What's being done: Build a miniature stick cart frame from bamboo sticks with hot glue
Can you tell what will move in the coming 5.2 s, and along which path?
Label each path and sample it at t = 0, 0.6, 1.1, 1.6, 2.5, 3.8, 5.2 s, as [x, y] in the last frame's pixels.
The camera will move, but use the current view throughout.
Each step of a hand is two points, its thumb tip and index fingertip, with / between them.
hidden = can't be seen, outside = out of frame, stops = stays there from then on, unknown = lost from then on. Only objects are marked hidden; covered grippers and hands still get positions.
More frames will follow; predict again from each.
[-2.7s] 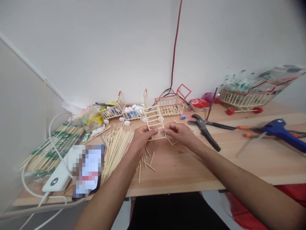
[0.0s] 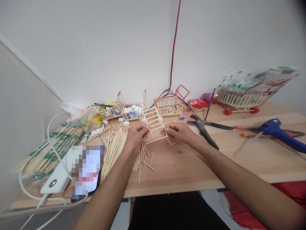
blue hot glue gun: [274, 128] [274, 128] [276, 119] [278, 110] [182, 134] stops
right hand: [164, 129]/[165, 135] [227, 113]/[224, 110] unknown

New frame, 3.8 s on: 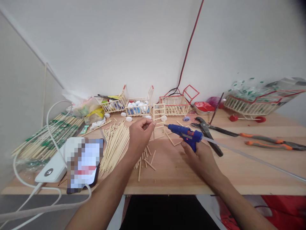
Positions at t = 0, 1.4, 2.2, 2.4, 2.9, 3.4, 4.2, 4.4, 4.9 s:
ladder-like bamboo stick frame: [158, 120] [157, 119] [157, 120] [157, 120] [158, 121] [159, 119] [158, 131] [156, 133] [153, 134]
blue hot glue gun: [188, 135] [188, 136] [191, 135] [191, 135] [192, 135] [204, 129] [232, 132] [227, 139] [226, 142]
left hand: [155, 122]/[155, 126] [154, 121]/[154, 125] [153, 121]/[152, 126] [153, 121]/[152, 126] [154, 122]/[152, 127] [156, 122]/[154, 126] [155, 122]/[160, 121] stops
right hand: [183, 141]/[181, 139] [182, 142]/[180, 143] [184, 141]/[183, 143] [184, 142]/[183, 141] [184, 141]/[183, 141] [193, 137]/[194, 147] [211, 141]/[209, 154] [209, 150]/[213, 168] [209, 153]/[207, 169]

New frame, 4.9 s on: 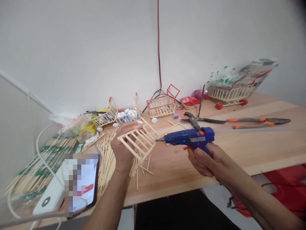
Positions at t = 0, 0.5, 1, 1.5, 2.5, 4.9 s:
ladder-like bamboo stick frame: [138, 142] [137, 142] [136, 142] [136, 142] [137, 142] [147, 124]
blue hot glue gun: [193, 138] [192, 138] [194, 137] [196, 138] [194, 138] [264, 123]
right hand: [192, 149]/[195, 163] [190, 149]/[199, 163] [191, 149]/[202, 166] [194, 151]/[205, 168] [190, 149]/[204, 167] [241, 116]/[237, 112]

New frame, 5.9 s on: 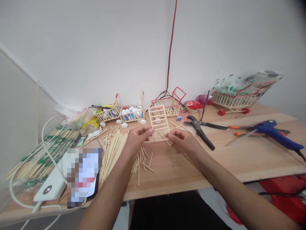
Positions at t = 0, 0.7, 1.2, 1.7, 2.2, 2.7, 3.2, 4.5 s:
ladder-like bamboo stick frame: [159, 122] [158, 123] [160, 122] [155, 123] [155, 122] [155, 123] [163, 118] [143, 110]
left hand: [153, 129]/[153, 129] [154, 131]/[152, 132] [151, 127]/[147, 124] [158, 132]/[160, 131] [158, 133]/[159, 133] [158, 133]/[159, 133] [152, 128]/[152, 129] [144, 123]/[142, 123]
right hand: [167, 135]/[170, 139] [166, 136]/[169, 141] [167, 134]/[170, 140] [164, 137]/[168, 143] [164, 137]/[168, 143] [164, 137]/[168, 143] [169, 132]/[171, 138] [155, 157]/[149, 157]

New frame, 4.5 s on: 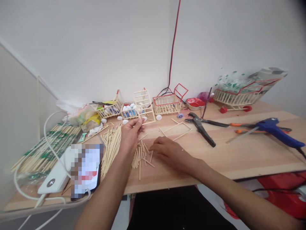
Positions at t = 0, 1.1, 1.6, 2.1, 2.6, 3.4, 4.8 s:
ladder-like bamboo stick frame: [144, 107] [159, 114] [155, 113] [158, 114] stops
short bamboo stick: [151, 156] [160, 128] [157, 126] [160, 126] stops
left hand: [145, 120]/[144, 120] [158, 128]/[156, 128] [154, 126]/[153, 127] [157, 127]/[155, 129] stops
right hand: [155, 153]/[150, 153] [160, 127]/[163, 128] [168, 123]/[168, 123] [164, 126]/[167, 130] [165, 126]/[168, 130] [164, 127]/[167, 130] [165, 126]/[165, 130]

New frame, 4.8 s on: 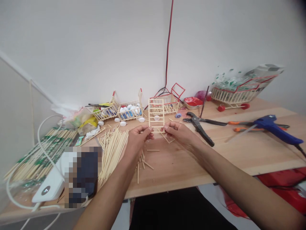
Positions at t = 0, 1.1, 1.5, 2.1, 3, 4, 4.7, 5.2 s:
ladder-like bamboo stick frame: [156, 115] [157, 115] [146, 111] [147, 110] [153, 114] [153, 115] [157, 113] [157, 112]
short bamboo stick: [157, 127] [155, 127] [155, 132] [150, 147] stops
short bamboo stick: hidden hidden [174, 122] [174, 121] [156, 125] [155, 126] [157, 126] [158, 125]
left hand: [154, 128]/[152, 129] [153, 128]/[151, 128] [144, 122]/[142, 122] [146, 122]/[142, 122] [153, 127]/[150, 127] [152, 125]/[149, 127] [155, 127]/[152, 127] [156, 128]/[153, 127]
right hand: [163, 127]/[163, 131] [161, 129]/[164, 126] [159, 134]/[159, 136] [173, 122]/[174, 121] [157, 125]/[160, 127] [165, 123]/[164, 127] [161, 127]/[164, 129] [163, 125]/[166, 126]

